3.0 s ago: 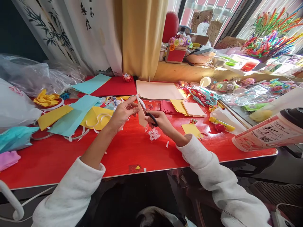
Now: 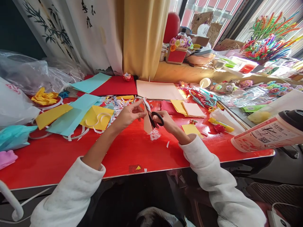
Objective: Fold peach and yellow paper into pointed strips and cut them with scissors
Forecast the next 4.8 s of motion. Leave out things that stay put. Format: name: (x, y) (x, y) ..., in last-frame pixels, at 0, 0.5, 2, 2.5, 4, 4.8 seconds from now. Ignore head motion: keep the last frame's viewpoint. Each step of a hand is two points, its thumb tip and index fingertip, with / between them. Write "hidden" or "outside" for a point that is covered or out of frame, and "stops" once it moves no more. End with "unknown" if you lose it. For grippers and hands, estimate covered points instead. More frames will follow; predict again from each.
black-handled scissors: (151, 115) (151, 115) (151, 117) (152, 114) (151, 120) (158, 109)
folded peach paper strip: (147, 120) (148, 120) (148, 122) (142, 122) (133, 113) (132, 112)
thin white tape roll: hidden hidden hidden (136, 111) (142, 115) (144, 115)
left hand: (148, 113)/(147, 99) (147, 112)/(147, 97) (148, 115)/(141, 104) (145, 113)/(136, 104) (139, 106)/(141, 100) (141, 105)/(140, 105)
right hand: (153, 117)/(154, 125) (152, 117)/(153, 123) (150, 117)/(152, 124) (154, 114)/(153, 123) (156, 120)/(141, 121) (169, 109)/(149, 115)

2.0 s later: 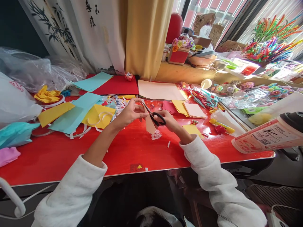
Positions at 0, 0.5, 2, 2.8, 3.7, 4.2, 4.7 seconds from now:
black-handled scissors: (153, 116) (154, 114) (153, 119) (160, 109) (163, 108) (162, 107) (160, 108)
folded peach paper strip: (150, 122) (144, 121) (135, 112) (135, 111) (143, 119) (143, 117) (138, 121)
thin white tape roll: hidden (138, 110) (144, 114) (146, 114) hidden hidden (149, 114)
left hand: (150, 115)/(144, 103) (148, 112)/(138, 103) (141, 105)/(143, 99) (143, 104)/(142, 104) (153, 114)/(151, 109) (151, 113)/(151, 111) (152, 116)/(152, 115)
right hand: (152, 116)/(154, 124) (156, 113)/(155, 123) (158, 120)/(143, 120) (172, 109)/(151, 114) (155, 110)/(155, 106) (155, 111)/(156, 106) (154, 114)/(154, 107)

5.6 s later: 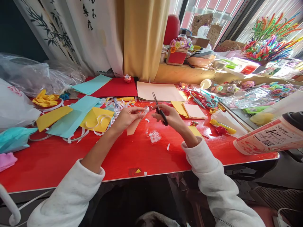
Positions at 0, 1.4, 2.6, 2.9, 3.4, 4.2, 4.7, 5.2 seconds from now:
black-handled scissors: (159, 110) (150, 120) (151, 120) (150, 121) (148, 122) (145, 131) stops
folded peach paper strip: (136, 123) (140, 127) (132, 118) (129, 117) (125, 100) (146, 115) (144, 113) (144, 118)
thin white tape roll: hidden hidden (139, 118) (136, 118) (140, 111) (135, 118) stops
left hand: (147, 115)/(147, 111) (148, 113)/(143, 115) (142, 113)/(141, 113) (140, 113)/(139, 114) (128, 102)/(129, 97) (138, 110)/(148, 112) (141, 107)/(141, 98) (146, 112)/(144, 116)
right hand: (154, 116)/(153, 111) (146, 119)/(150, 131) (147, 119)/(153, 129) (146, 121)/(149, 129) (146, 127)/(147, 118) (147, 122)/(141, 120) (145, 121)/(142, 121) (143, 123)/(144, 128)

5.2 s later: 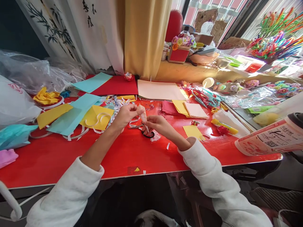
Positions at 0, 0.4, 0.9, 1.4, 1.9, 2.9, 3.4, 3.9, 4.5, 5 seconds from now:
black-handled scissors: (144, 131) (144, 131) (144, 131) (144, 131) (143, 127) (143, 120) (158, 113) (154, 113) (165, 109) (153, 120)
folded peach paper strip: (143, 117) (145, 120) (148, 113) (164, 127) hidden hidden (167, 130) (167, 130) (167, 130) hidden
thin white tape roll: (134, 118) (134, 118) (134, 118) (134, 118) (134, 115) (129, 116) (125, 120) (126, 122) (131, 124) (128, 127)
left hand: (146, 111)/(143, 114) (145, 111)/(142, 115) (147, 114)/(143, 117) (141, 124)/(142, 122) (131, 125)/(134, 123) (128, 119)/(125, 121) (126, 106)/(126, 104) (129, 105)/(131, 97) (133, 107)/(137, 101) (135, 108)/(137, 98)
right hand: (143, 122)/(143, 126) (143, 124)/(145, 129) (156, 108)/(154, 108) (162, 117)/(161, 118) (146, 132)/(145, 124) (151, 122)/(142, 115) (163, 109)/(156, 97) (156, 111)/(159, 98) (163, 109)/(152, 100) (150, 125)/(144, 124)

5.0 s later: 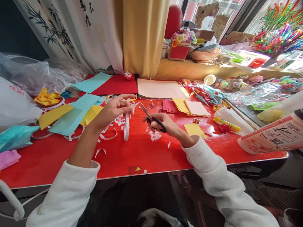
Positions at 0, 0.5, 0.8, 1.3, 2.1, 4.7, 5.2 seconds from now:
black-handled scissors: (151, 119) (150, 119) (149, 118) (149, 114) (152, 113) (137, 137) (137, 137)
left hand: (134, 107)/(136, 97) (140, 110)/(142, 100) (138, 108)/(140, 98) (134, 109)/(139, 112) (140, 109)/(145, 108) unknown
right hand: (150, 124)/(144, 123) (146, 123)/(145, 125) (148, 120)/(149, 124) (150, 121)/(151, 105) (153, 118)/(155, 104) (152, 113)/(153, 114) (156, 107)/(154, 107)

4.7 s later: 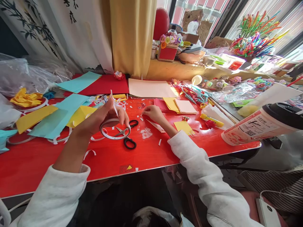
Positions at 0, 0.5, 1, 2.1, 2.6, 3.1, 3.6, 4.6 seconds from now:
thin white tape roll: hidden (120, 123) (126, 121) (135, 117) (134, 115) (131, 116) (131, 114) (129, 112)
right hand: (143, 112)/(144, 113) (147, 106)/(145, 106) (125, 118)/(129, 120) (133, 112)/(132, 107) (137, 111)/(132, 105) (139, 106)/(131, 103) (147, 97)/(138, 92) (136, 123)/(136, 114)

